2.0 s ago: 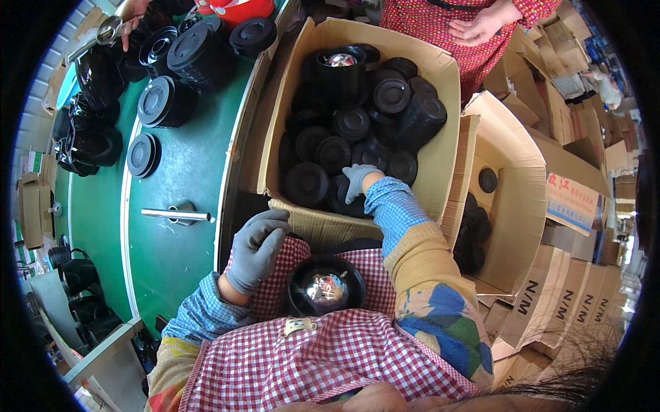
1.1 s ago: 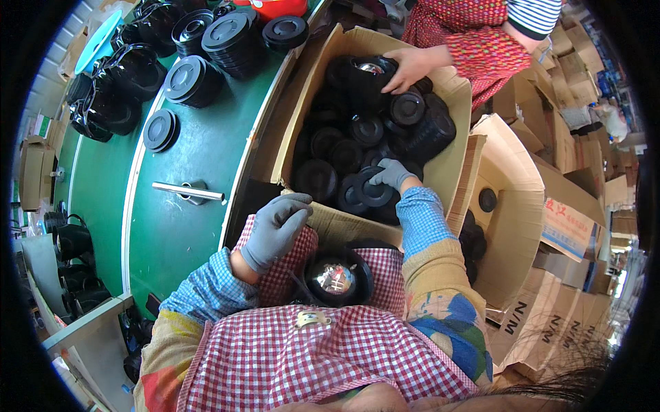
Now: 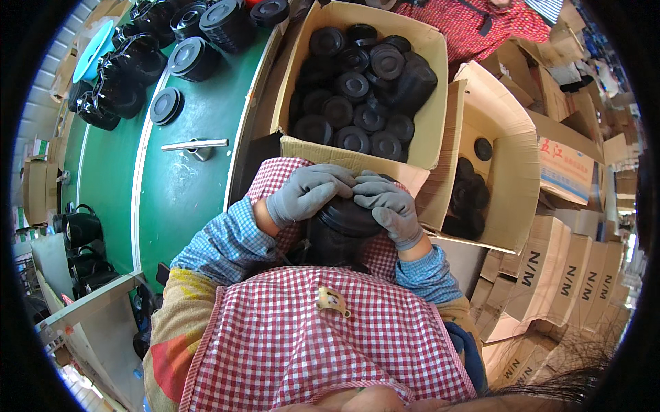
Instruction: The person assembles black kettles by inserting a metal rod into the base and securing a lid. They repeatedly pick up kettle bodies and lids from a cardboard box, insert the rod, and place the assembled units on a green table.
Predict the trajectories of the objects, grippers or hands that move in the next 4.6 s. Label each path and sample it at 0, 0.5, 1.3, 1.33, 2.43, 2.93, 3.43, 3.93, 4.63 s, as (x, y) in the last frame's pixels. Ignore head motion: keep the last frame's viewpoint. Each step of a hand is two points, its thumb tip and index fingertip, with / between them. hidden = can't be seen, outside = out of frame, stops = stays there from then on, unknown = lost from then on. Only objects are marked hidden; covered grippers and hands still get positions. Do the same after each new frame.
black kettle body: (338, 239) (333, 237) (319, 234) (320, 234) (331, 235) (340, 226) (319, 229) (341, 230) (341, 230)
round black lid: (349, 213) (339, 206) (350, 207) (357, 208) (341, 202) (350, 199) (326, 197) (348, 205) (348, 205)
metal T-handle socket wrench: (197, 146) (197, 146) (197, 146) (197, 146) (197, 146) (197, 146) (197, 146) (199, 147) (353, 181)
left hand: (332, 186)/(346, 194) (334, 183)/(345, 177) (347, 222)/(351, 159) (343, 210)/(343, 150) (328, 187)/(326, 149) (360, 181)/(373, 171) (374, 196)/(384, 186) (186, 152)/(184, 142) (337, 178)/(339, 163)
right hand: (373, 214)/(359, 207) (360, 208)/(351, 197) (357, 209)/(351, 188) (355, 217)/(346, 195) (353, 244)/(340, 207) (344, 237)/(322, 179) (328, 247)/(305, 210) (367, 167)/(366, 128) (374, 195)/(370, 165)

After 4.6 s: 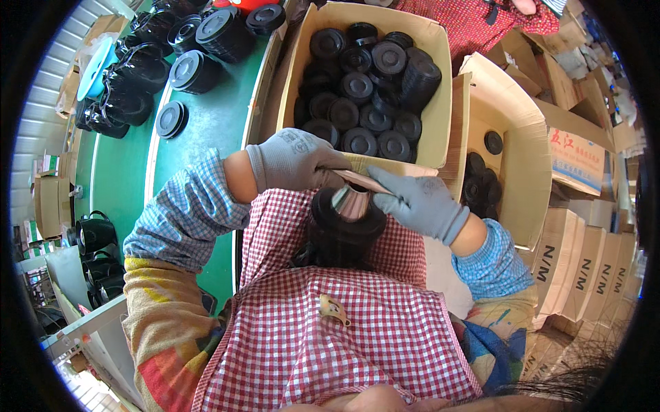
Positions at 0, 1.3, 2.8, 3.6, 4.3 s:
black kettle body: (343, 239) (343, 239) (343, 239) (298, 203) (109, 146)
round black lid: (348, 213) (348, 213) (348, 213) (286, 152) hidden
metal T-handle socket wrench: (356, 188) (358, 186) (365, 198) (340, 114) (202, 172)
left hand: (340, 187)/(341, 170) (354, 210)/(361, 188) (354, 188)/(341, 186) (264, 245)/(260, 229) (107, 143)/(111, 149)
right hand: (377, 202)/(373, 170) (400, 148)/(349, 125) (373, 202)/(367, 187) (354, 123)/(351, 114) (250, 157)/(248, 138)

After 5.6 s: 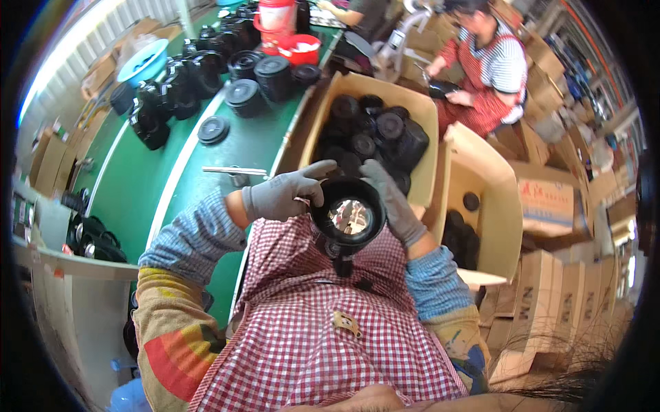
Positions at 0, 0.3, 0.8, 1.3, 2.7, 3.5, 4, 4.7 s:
black kettle body: (348, 216) (343, 245) (349, 245) (349, 245) (349, 245) (349, 245) (354, 248) (351, 235)
round black lid: hidden (330, 173) (330, 173) (322, 184) (362, 187) (359, 213) (363, 211) (365, 203)
left hand: (304, 209)/(315, 207) (321, 216)/(340, 222) (309, 172)/(316, 163) (310, 177)/(315, 169) (344, 175)/(359, 179) (352, 207)/(362, 208) (362, 223)/(365, 179) (361, 217)/(355, 177)
right hand: (382, 191)/(370, 169) (360, 242)/(371, 221) (348, 181)/(354, 172) (326, 186)/(341, 183) (381, 190)/(368, 194) (370, 220)/(373, 219) (377, 211)/(368, 195) (362, 245)/(360, 216)

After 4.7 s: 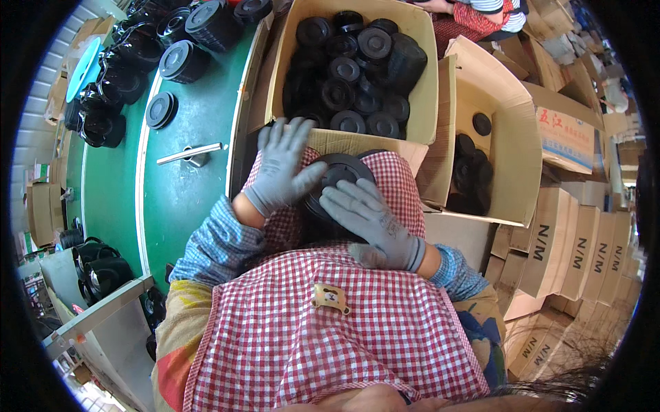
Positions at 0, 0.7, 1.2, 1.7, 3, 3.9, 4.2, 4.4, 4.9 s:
black kettle body: (330, 218) (336, 220) (356, 187) (333, 213) (338, 204) stops
round black lid: (338, 183) (340, 197) hidden hidden (343, 197) stops
metal T-handle socket wrench: (192, 154) (192, 154) (192, 154) (192, 154) (219, 135) (348, 188) (356, 186) (346, 183) (323, 175)
left hand: (341, 190)/(328, 133) (351, 163)/(359, 157) (384, 167)/(379, 162) (380, 174)/(386, 166) (200, 146)/(197, 144) (323, 203)/(313, 192) (342, 195)/(321, 192) (330, 163)/(320, 172) (356, 141)/(361, 130)
right hand: (345, 230)/(340, 189) (351, 224)/(327, 178) (303, 235)/(272, 217) (336, 225)/(309, 204) (333, 162)/(323, 108) (364, 193)/(338, 167) (375, 196)/(344, 168) (364, 196)/(332, 150) (353, 187)/(331, 144)

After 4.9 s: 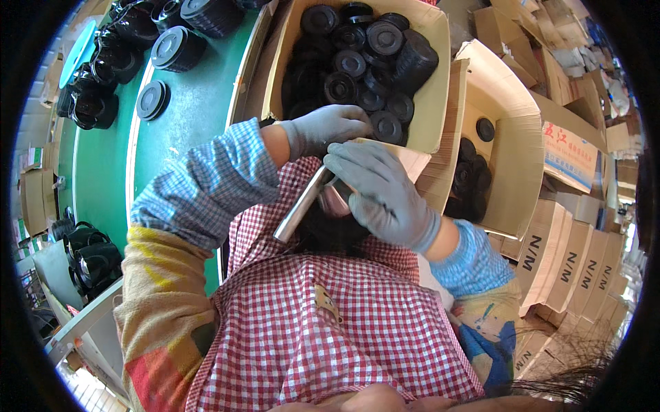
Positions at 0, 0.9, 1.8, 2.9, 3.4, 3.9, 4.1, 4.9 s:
black kettle body: (332, 229) (332, 229) (332, 229) (332, 229) (325, 201) (239, 189) (101, 163) (91, 136)
round black lid: (335, 211) (335, 211) (335, 211) (335, 211) (326, 181) hidden hidden hidden
metal T-handle socket wrench: (322, 187) (345, 194) (333, 165) (354, 173) (383, 95) (294, 90) (197, 142) (178, 155)
left hand: (358, 150)/(364, 137) (325, 172)/(315, 166) (358, 150)/(345, 153) (354, 259)/(347, 250) (283, 243)/(295, 242) (211, 219)/(208, 220) (121, 194)/(114, 193) (103, 142)/(96, 152)
right hand: (355, 217)/(333, 164) (369, 208)/(359, 168) (323, 249)/(305, 171) (360, 163)/(366, 167) (398, 108)/(394, 115) (323, 97)/(324, 99) (222, 135)/(228, 129) (424, 165)/(422, 160)

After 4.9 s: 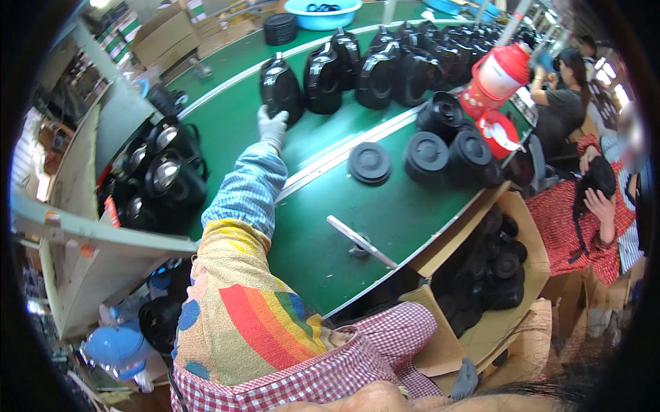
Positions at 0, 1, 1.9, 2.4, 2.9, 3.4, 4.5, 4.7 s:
black kettle body: (174, 180) (272, 218) (396, 392) (398, 380) (406, 391) stops
round black lid: (369, 163) (369, 163) (369, 163) (369, 163) (360, 153) (436, 345) (413, 385) (413, 385)
left hand: (284, 114)/(266, 107) (242, 220)/(239, 210) (399, 348)/(418, 356) (366, 184)/(367, 172) (352, 168)/(350, 153) (419, 328)/(426, 317) (421, 368)/(420, 369) (415, 374)/(419, 373)
right hand: (464, 366)/(464, 362) (448, 374)/(450, 365) (420, 394)/(430, 382) (395, 377)/(401, 367) (447, 373)/(453, 361) (461, 368)/(473, 342) (420, 381)/(419, 382) (420, 380)/(420, 382)

